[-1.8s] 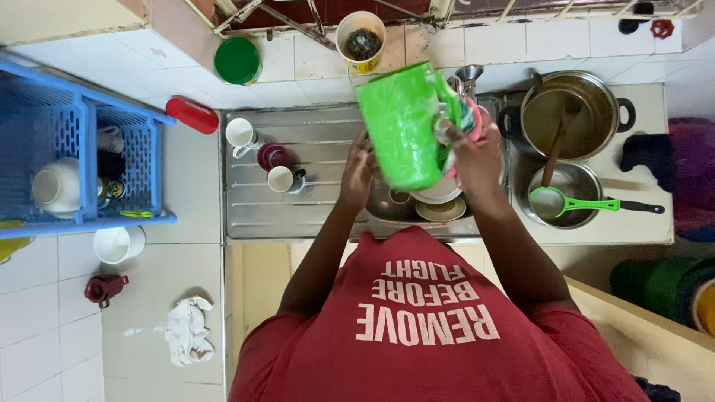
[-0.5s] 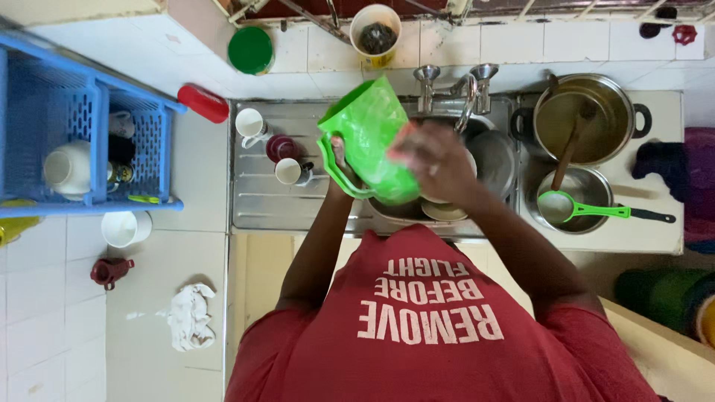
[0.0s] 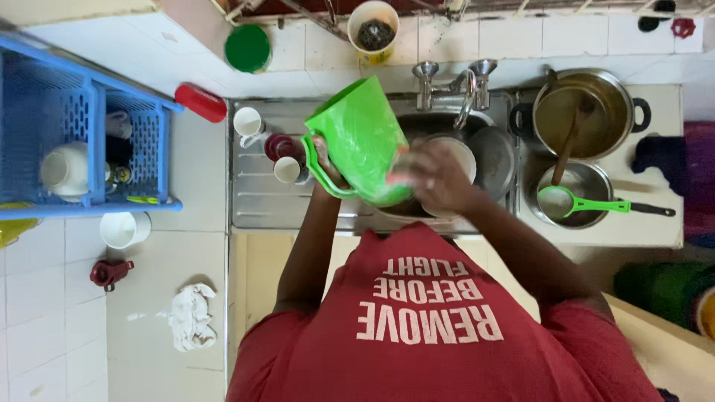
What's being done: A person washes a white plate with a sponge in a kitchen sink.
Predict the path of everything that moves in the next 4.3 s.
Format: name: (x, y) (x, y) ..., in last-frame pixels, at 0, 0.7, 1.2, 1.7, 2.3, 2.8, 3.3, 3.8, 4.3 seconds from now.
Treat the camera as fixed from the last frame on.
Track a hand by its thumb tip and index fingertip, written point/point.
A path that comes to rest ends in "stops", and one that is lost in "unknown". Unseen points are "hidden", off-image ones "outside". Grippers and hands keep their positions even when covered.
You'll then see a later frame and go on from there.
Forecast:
green plastic jug: (360, 142) (368, 146) (324, 132) (319, 113) (276, 102) stops
pink and green sponge: (399, 165) (415, 135) (403, 171) (471, 177) (486, 175) (496, 168) (540, 190) (529, 190) (532, 193)
left hand: (320, 139)/(350, 110) (314, 149)/(329, 119) (336, 165)/(278, 129) (316, 120)/(308, 114) (276, 128)/(263, 118) (315, 128)/(291, 117) (422, 185)/(413, 188) (449, 202)/(443, 183) (429, 186)/(418, 187)
right hand: (411, 186)/(394, 179) (415, 148)/(412, 136) (397, 190)/(397, 182) (471, 179)/(464, 175) (489, 178)/(486, 174) (501, 169)/(500, 170) (543, 188)/(544, 188) (532, 190)/(535, 191) (534, 195)/(534, 193)

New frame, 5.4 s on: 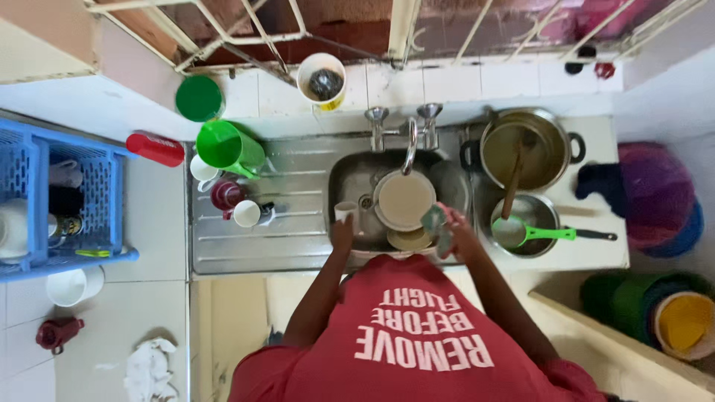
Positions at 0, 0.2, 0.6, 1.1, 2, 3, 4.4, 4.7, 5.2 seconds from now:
pink and green sponge: (437, 221) (416, 219) (392, 231) (381, 230) (386, 212) (409, 201) (380, 215) (391, 220) (388, 222)
white mug with printed text: (346, 212) (340, 211) (350, 227) (366, 217) (361, 197) (379, 203) (375, 198) stops
left hand: (357, 212)/(347, 222) (347, 221)/(342, 225) (362, 239)/(354, 237) (369, 232)/(358, 231) (355, 216)/(355, 241) (373, 231)/(367, 261) (358, 218)/(365, 240) (353, 215)/(354, 241) (357, 218)/(355, 242)
right hand: (439, 234)/(433, 220) (420, 231)/(416, 209) (399, 243)/(394, 226) (383, 245)/(378, 237) (381, 229)/(380, 209) (406, 234)/(407, 213) (383, 243)/(379, 231) (388, 241)/(389, 231) (384, 246)/(379, 239)

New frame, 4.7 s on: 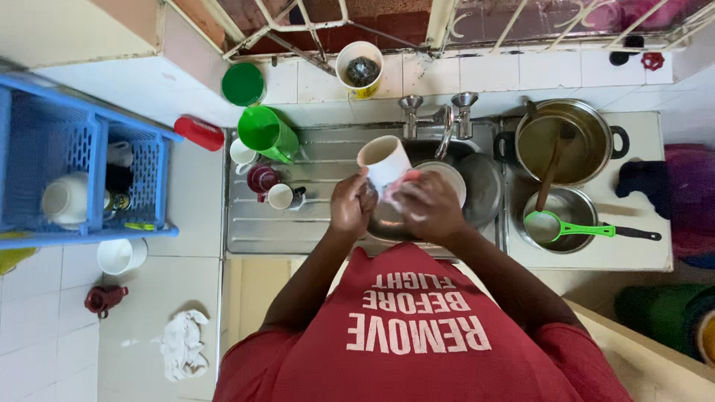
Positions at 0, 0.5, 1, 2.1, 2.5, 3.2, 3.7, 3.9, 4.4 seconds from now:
pink and green sponge: (402, 184) (399, 188) (396, 185) (407, 184) (381, 185) (387, 198) (385, 192) (390, 165) (403, 163)
white mug with printed text: (385, 163) (385, 169) (387, 172) (381, 196) (374, 196) (373, 185) (384, 181) (386, 191) (388, 184)
left hand: (366, 177)/(364, 202) (369, 180)/(365, 203) (367, 181)/(365, 209) (363, 193)/(355, 183) (345, 183)/(363, 183) (355, 174)/(362, 181) (355, 174)/(368, 175) (365, 176)/(376, 167) (364, 175)/(370, 158)
right hand: (397, 205)/(399, 195) (392, 211)/(388, 204) (395, 214)/(389, 200) (405, 199)/(401, 184) (388, 217)/(377, 199) (391, 223)/(379, 210) (389, 218)/(378, 204) (394, 195)/(385, 184) (404, 198)/(393, 184)

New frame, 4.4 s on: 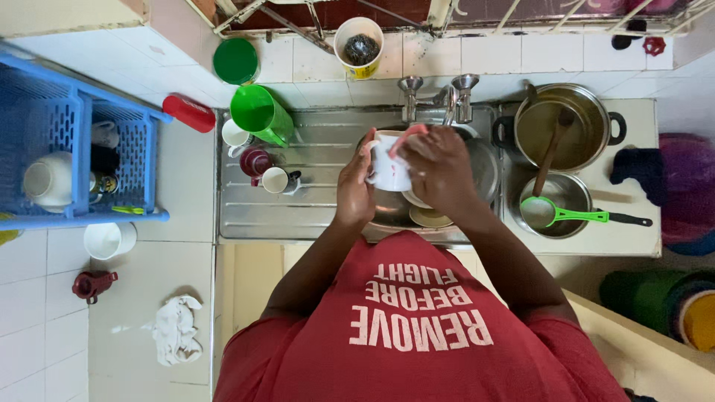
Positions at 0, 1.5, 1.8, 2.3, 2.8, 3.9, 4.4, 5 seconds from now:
pink and green sponge: (407, 140) (407, 137) (380, 171) (385, 181) (398, 177) (409, 158) (412, 156) (412, 166)
white mug with printed text: (390, 162) (382, 166) (384, 164) (382, 173) (391, 173) (375, 172) (375, 168) (385, 175)
left hand: (366, 153)/(372, 135) (357, 154)/(368, 142) (356, 152)/(367, 145) (358, 151)/(371, 151) (365, 156)/(375, 155) (347, 150)/(367, 156) (350, 143)/(368, 153) (361, 160)/(393, 159)
right hand: (407, 176)/(395, 162) (399, 158)/(394, 148) (382, 198)/(375, 181) (387, 207)/(380, 195) (398, 202)/(388, 189) (402, 190)/(399, 178) (407, 186)/(401, 173) (412, 182)/(406, 178)

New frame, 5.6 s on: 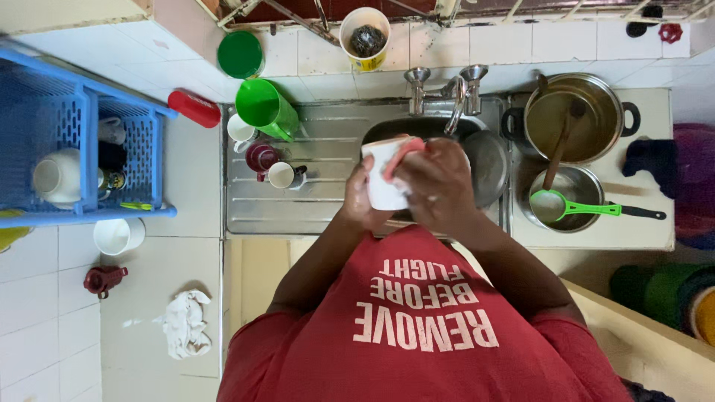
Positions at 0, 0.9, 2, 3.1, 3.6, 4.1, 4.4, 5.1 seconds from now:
pink and green sponge: (402, 157) (385, 140) (384, 163) (392, 161) (407, 151) (403, 155) (394, 187) (413, 150)
white mug with printed text: (388, 173) (381, 170) (371, 157) (379, 161) (392, 181) (389, 183) (376, 173) (378, 192)
left hand: (368, 163)/(410, 142) (357, 149)/(392, 144) (373, 143)/(391, 141) (374, 156)/(392, 146) (372, 176)/(412, 162) (379, 187)/(398, 177) (365, 186)/(394, 162) (354, 211)/(405, 150)
right hand: (402, 197)/(393, 178) (391, 172)/(380, 162) (385, 189)/(393, 184) (394, 186)/(386, 181) (404, 178)/(399, 171) (407, 193)/(399, 179) (401, 222)/(388, 208) (406, 197)/(405, 176)

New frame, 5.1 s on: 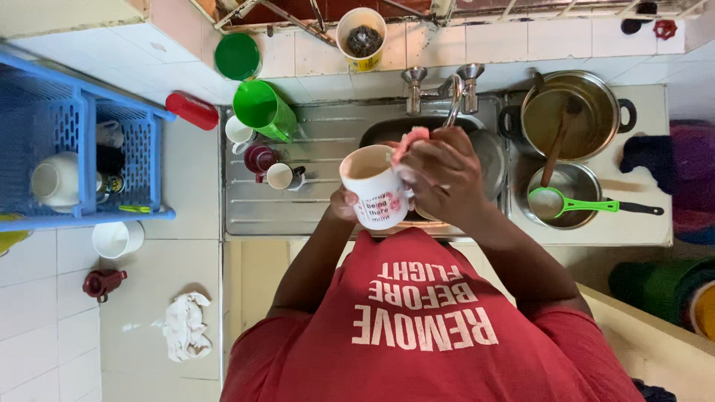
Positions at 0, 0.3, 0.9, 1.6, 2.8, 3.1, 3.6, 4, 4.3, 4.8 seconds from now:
pink and green sponge: (409, 144) (401, 152) (403, 146) (426, 173) (412, 140) (405, 161) (414, 156) (412, 147) (387, 159) (411, 137)
white mug with printed text: (374, 186) (374, 190) (371, 187) (386, 196) (379, 148) (377, 139) (384, 140) stops
left hand: (351, 206)/(401, 144) (355, 210)/(396, 148) (349, 217)/(396, 141) (371, 226)/(402, 164) (360, 143)/(383, 133) (358, 133)/(391, 126) (369, 137)/(398, 132) (364, 130)/(395, 127) (367, 136)/(396, 131) (359, 127)/(390, 123)
right hand: (402, 191)/(401, 171) (398, 189)/(390, 179) (399, 182)/(395, 170) (414, 203)/(416, 194) (403, 168)/(404, 153) (397, 184)/(394, 177) (402, 183)/(406, 170) (427, 169)/(408, 166) (387, 197)/(380, 182) (399, 171)/(400, 157)

